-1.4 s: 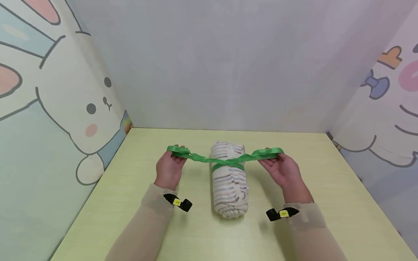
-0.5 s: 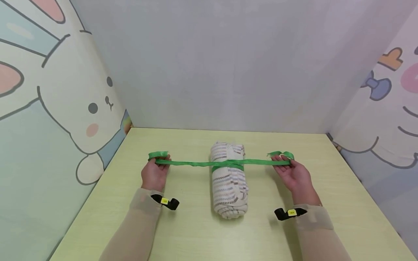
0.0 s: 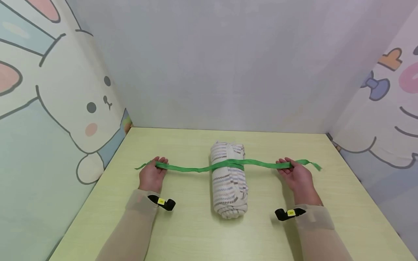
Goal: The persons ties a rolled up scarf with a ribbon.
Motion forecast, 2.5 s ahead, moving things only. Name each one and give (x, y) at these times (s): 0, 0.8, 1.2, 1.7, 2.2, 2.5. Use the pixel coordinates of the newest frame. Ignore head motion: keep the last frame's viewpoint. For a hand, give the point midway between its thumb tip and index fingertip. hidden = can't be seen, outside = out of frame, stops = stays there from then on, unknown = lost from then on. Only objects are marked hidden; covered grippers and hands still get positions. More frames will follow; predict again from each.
left hand: (153, 160) (136, 161) (142, 151) (187, 156) (218, 165) (216, 169)
right hand: (291, 158) (301, 162) (269, 155) (248, 158) (242, 159) (240, 162)

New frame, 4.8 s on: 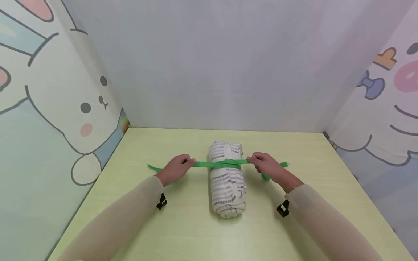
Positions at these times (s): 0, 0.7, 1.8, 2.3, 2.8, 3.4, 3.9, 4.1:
left hand: (191, 166) (178, 170) (162, 174) (167, 175) (179, 167) (193, 162) (200, 171) (203, 177)
right hand: (254, 164) (267, 163) (279, 166) (271, 169) (261, 166) (247, 168) (241, 174) (239, 174)

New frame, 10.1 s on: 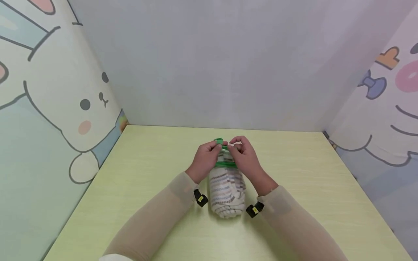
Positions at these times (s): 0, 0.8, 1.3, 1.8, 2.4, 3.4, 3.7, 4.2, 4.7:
green ribbon: (225, 163) (224, 161) (225, 161) (226, 159) (228, 158) (229, 154) (229, 157) (229, 160) (227, 159)
left hand: (225, 147) (225, 152) (224, 152) (226, 146) (228, 145) (220, 143) (220, 149) (217, 155) (204, 160)
right hand: (229, 145) (225, 153) (227, 157) (230, 154) (230, 157) (241, 147) (248, 151) (252, 154) (258, 156)

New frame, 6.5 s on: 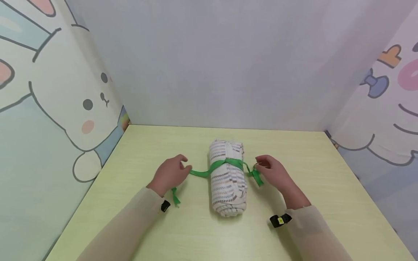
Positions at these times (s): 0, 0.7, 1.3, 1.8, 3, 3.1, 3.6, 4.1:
left hand: (189, 166) (217, 169) (216, 163) (211, 163) (165, 168) (161, 168) (154, 166) (151, 168)
right hand: (257, 163) (238, 163) (239, 158) (244, 161) (279, 165) (281, 165) (293, 165) (302, 166)

